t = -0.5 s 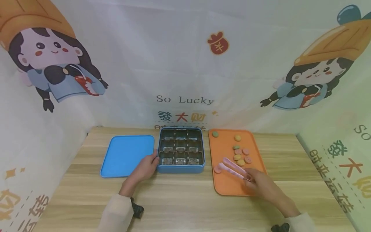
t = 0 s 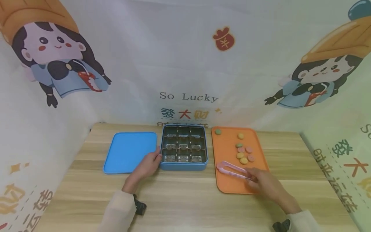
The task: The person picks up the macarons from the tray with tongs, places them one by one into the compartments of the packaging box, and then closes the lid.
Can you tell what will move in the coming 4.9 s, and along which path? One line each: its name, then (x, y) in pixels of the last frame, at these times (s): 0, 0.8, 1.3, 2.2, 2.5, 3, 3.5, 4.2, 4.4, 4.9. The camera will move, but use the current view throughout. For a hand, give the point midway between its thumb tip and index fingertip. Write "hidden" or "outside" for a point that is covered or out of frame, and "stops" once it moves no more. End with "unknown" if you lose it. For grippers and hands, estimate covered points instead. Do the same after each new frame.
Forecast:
pink tongs: (234, 171) (218, 141) (189, 136) (182, 138) (183, 138) (204, 128) (222, 131) (224, 138) stops
pink macaron: (220, 166) (205, 134) (178, 130) (172, 134) stops
right hand: (236, 175) (221, 151) (192, 143) (186, 146) (186, 143) (203, 136) (218, 138) (221, 144) stops

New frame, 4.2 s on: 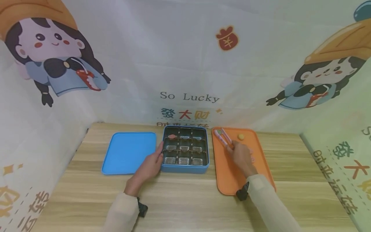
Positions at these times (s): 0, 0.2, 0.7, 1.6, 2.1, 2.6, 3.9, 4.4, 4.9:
pink tongs: (224, 139) (224, 138) (225, 139) (215, 134) (202, 137) (188, 145) (192, 144) (210, 138) (226, 136)
green macaron: (219, 132) (219, 132) (221, 132) (208, 127) (194, 130) (177, 140) (171, 148) stops
right hand: (221, 145) (221, 146) (222, 146) (213, 143) (202, 144) (190, 149) (194, 147) (209, 145) (223, 141)

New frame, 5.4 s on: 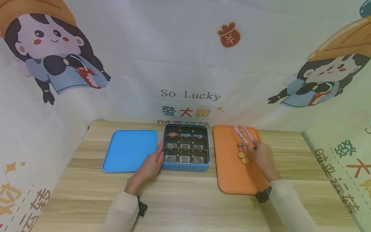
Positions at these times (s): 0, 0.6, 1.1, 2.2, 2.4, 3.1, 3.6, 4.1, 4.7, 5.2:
pink tongs: (245, 136) (249, 142) (245, 139) (216, 141) (210, 144) (192, 153) (182, 158) (182, 158) (191, 152) (227, 140)
yellow macaron: (242, 135) (243, 135) (241, 132) (208, 133) (201, 136) (180, 146) (170, 153) (170, 153) (169, 159) (169, 159)
right hand: (240, 145) (244, 148) (241, 145) (216, 149) (212, 152) (195, 156) (186, 161) (186, 161) (194, 155) (225, 147)

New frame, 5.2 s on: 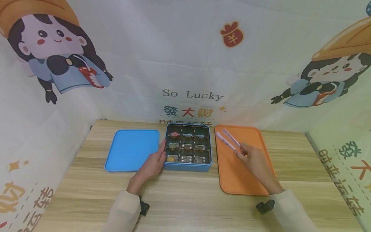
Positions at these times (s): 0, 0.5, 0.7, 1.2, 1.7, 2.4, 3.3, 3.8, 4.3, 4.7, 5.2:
pink tongs: (230, 140) (250, 146) (252, 148) (250, 149) (236, 141) (214, 136) (200, 138) (199, 139) (212, 138) (228, 141) (243, 151)
green macaron: (243, 145) (243, 145) (243, 145) (244, 142) (231, 134) (208, 129) (192, 132) (187, 135) stops
right hand: (227, 148) (247, 151) (248, 153) (246, 156) (235, 152) (215, 146) (200, 145) (201, 146) (212, 147) (227, 150) (241, 158)

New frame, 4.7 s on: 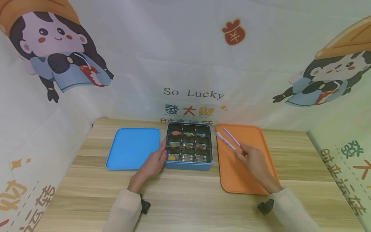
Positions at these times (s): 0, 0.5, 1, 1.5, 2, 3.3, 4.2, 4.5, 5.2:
pink tongs: (230, 140) (244, 150) (256, 160) (253, 157) (241, 148) (201, 148) (200, 149) (199, 149) (214, 145)
yellow macaron: (245, 155) (245, 155) (245, 154) (243, 150) (233, 141) (191, 140) (190, 142) (188, 146) (188, 146)
right hand: (228, 149) (242, 157) (252, 164) (250, 165) (239, 156) (202, 152) (201, 152) (201, 152) (214, 152)

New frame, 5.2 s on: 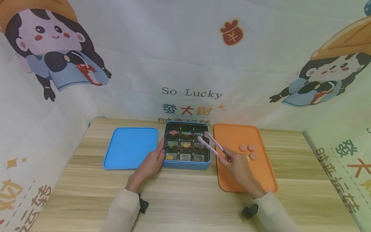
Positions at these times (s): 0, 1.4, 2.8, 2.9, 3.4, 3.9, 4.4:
pink tongs: (212, 144) (252, 155) (236, 150) (233, 150) (217, 154) (206, 156) (197, 160)
pink macaron: (243, 148) (244, 148) (227, 142) (224, 143) (207, 147) (196, 149) (187, 154)
right hand: (212, 152) (248, 162) (234, 158) (232, 158) (217, 159) (208, 160) (200, 162)

